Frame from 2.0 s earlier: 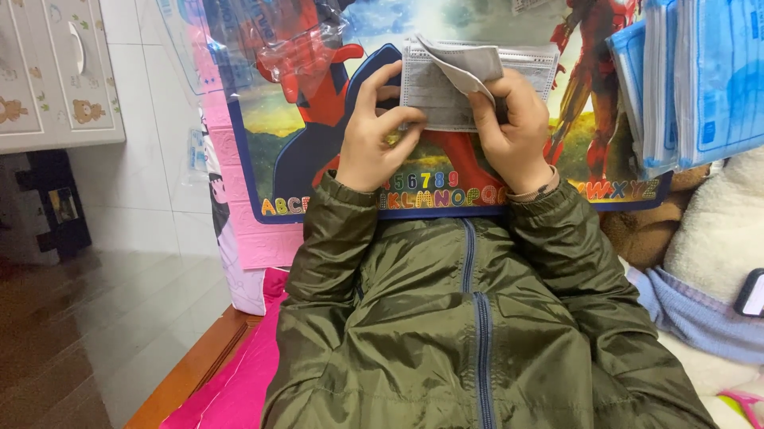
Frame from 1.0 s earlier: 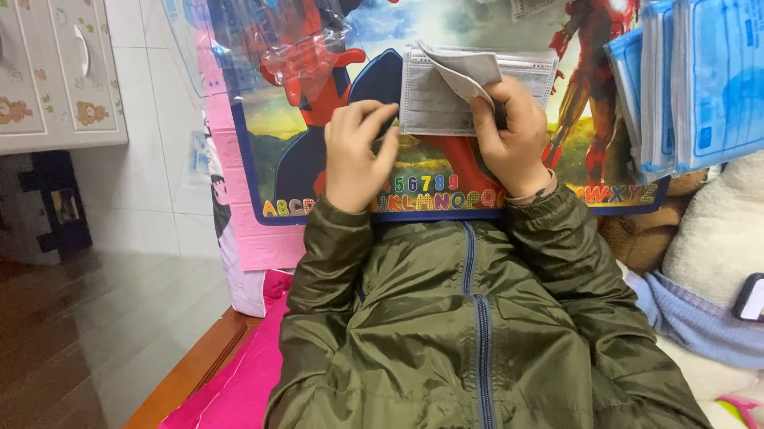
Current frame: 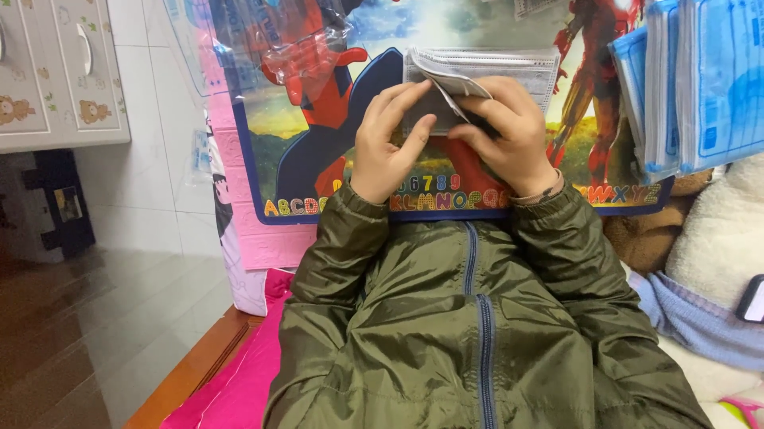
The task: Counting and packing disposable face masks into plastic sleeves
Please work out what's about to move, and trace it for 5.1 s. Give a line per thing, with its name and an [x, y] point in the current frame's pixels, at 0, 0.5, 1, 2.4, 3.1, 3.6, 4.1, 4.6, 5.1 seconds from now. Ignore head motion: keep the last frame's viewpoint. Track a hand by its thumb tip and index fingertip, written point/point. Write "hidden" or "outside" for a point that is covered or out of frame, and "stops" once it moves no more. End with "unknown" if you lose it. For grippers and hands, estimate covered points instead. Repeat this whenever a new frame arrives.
left hand: [432, 122]/[427, 84] [403, 119]/[406, 94] [419, 127]/[430, 87] [414, 112]/[405, 70] [412, 122]/[405, 71] [419, 122]/[411, 75] [416, 122]/[410, 73] [421, 122]/[422, 106] [424, 118]/[423, 111]
right hand: [444, 132]/[460, 102] [492, 93]/[495, 85] [485, 99]/[493, 89] [447, 130]/[452, 102] [480, 101]/[487, 97] [458, 123]/[463, 97] [457, 116]/[461, 110] [479, 101]/[501, 104] [452, 116]/[461, 112]

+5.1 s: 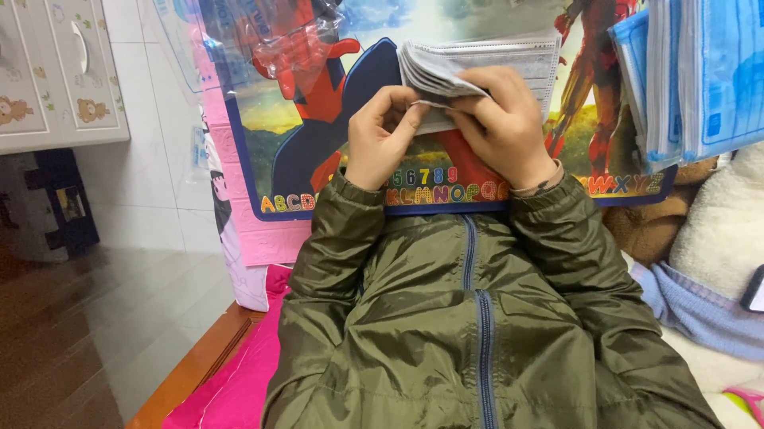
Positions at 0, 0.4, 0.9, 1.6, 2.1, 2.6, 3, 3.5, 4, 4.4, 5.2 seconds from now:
stack of grey face masks: [472, 74] [477, 75] [477, 75] [476, 76] [487, 66] [486, 67] [477, 71] [500, 64] [483, 74] [469, 83] [470, 94]
left hand: [422, 110]/[420, 103] [414, 145]/[411, 76] [415, 124]/[420, 88] [421, 114]/[407, 74] [410, 110]/[405, 73] [408, 108]/[419, 91] [444, 111]/[431, 85] [415, 108]/[407, 66] [419, 130]/[422, 89] [422, 103]/[412, 77] [423, 119]/[397, 58]
right hand: [450, 108]/[459, 104] [484, 89]/[497, 91] [480, 89]/[492, 93] [463, 98]/[480, 95] [509, 82]/[520, 81] [502, 85]/[517, 83] [460, 114]/[476, 103] [532, 83]/[547, 79] [492, 99]/[510, 100] [439, 145]/[459, 142] [487, 112]/[559, 47]

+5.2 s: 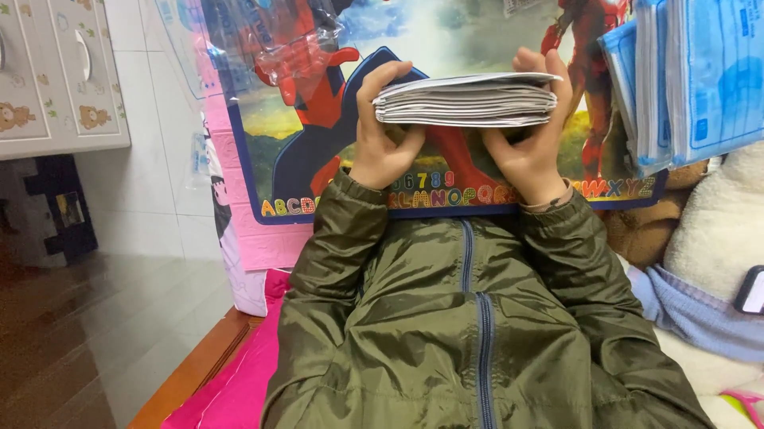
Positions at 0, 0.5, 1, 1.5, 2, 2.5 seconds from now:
stack of grey face masks: [466, 101] [464, 106] [452, 132] stops
left hand: [420, 125]/[395, 67] [420, 131]/[396, 70] [419, 132]/[402, 121] stops
right hand: [482, 118]/[549, 56] [482, 120]/[551, 58] [467, 142]/[508, 124] [466, 142]/[469, 110] stops

